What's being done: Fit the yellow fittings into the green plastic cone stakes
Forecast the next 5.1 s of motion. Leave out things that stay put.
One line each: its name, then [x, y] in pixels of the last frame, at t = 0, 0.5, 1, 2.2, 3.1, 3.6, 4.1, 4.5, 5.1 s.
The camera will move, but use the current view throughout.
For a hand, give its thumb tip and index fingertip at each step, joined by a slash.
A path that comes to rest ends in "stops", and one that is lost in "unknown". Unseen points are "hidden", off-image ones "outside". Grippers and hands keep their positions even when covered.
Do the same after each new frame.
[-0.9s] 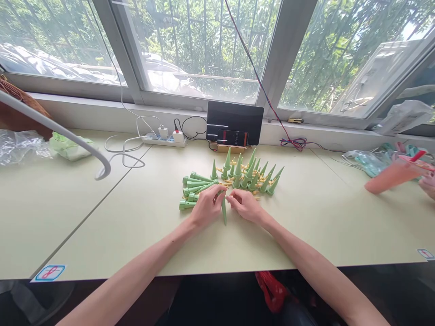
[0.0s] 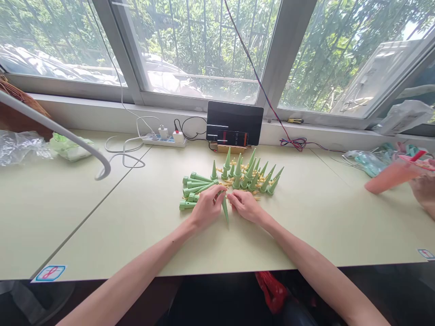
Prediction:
left hand: [224, 193]/[228, 194] [224, 194]/[228, 194] [226, 196]/[229, 195] [228, 203]/[230, 201] stops

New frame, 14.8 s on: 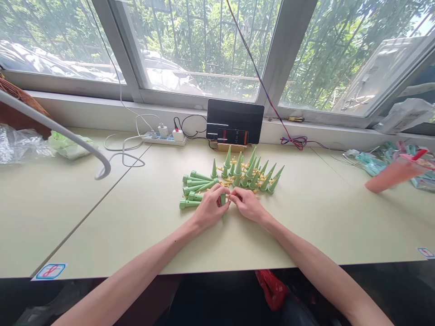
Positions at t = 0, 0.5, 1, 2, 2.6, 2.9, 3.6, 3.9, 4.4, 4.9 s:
right hand: [230, 196]/[233, 202] [231, 196]/[233, 203] [231, 195]/[234, 203] [230, 195]/[233, 202] [230, 195]/[230, 202] [230, 194]/[230, 201] [232, 191]/[235, 201] stops

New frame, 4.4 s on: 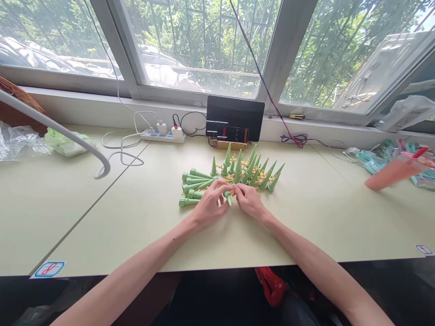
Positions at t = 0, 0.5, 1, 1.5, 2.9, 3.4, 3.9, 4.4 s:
green plastic cone stake: [228, 197] [225, 194] [223, 195] [223, 194] [214, 188] [207, 171] [211, 149] [213, 152]
small yellow fitting: [232, 190] [230, 191] [230, 192] [230, 191] [224, 184] [217, 166] [216, 146] [217, 154]
left hand: [226, 201]/[235, 192] [231, 197]/[234, 193] [231, 195]/[234, 193] [231, 195]/[233, 195] [223, 188]/[222, 189] [215, 170]/[215, 172] [218, 145]/[217, 148] [219, 153]/[217, 157]

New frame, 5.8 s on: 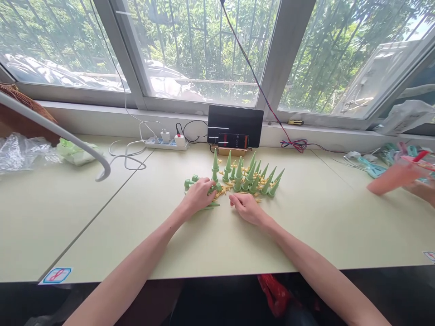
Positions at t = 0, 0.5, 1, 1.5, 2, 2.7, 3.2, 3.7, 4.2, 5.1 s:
green plastic cone stake: [215, 188] [216, 188] [217, 187] [214, 187] [227, 194] [226, 194] [225, 196] [223, 193] [221, 195] [222, 197]
left hand: [215, 189]/[217, 189] [213, 192]/[219, 189] [214, 190]/[218, 187] [222, 186]/[222, 177] [231, 191]/[231, 183] [232, 190]/[231, 185] [230, 188]/[229, 184] [227, 185]/[225, 183] stops
right hand: [231, 195]/[234, 209] [231, 196]/[234, 209] [231, 197]/[235, 209] [230, 198]/[236, 207] [231, 197]/[232, 200] [230, 198]/[232, 200] [230, 198]/[232, 199] [231, 198]/[231, 205] [256, 198]/[256, 199] [255, 202]/[254, 204]

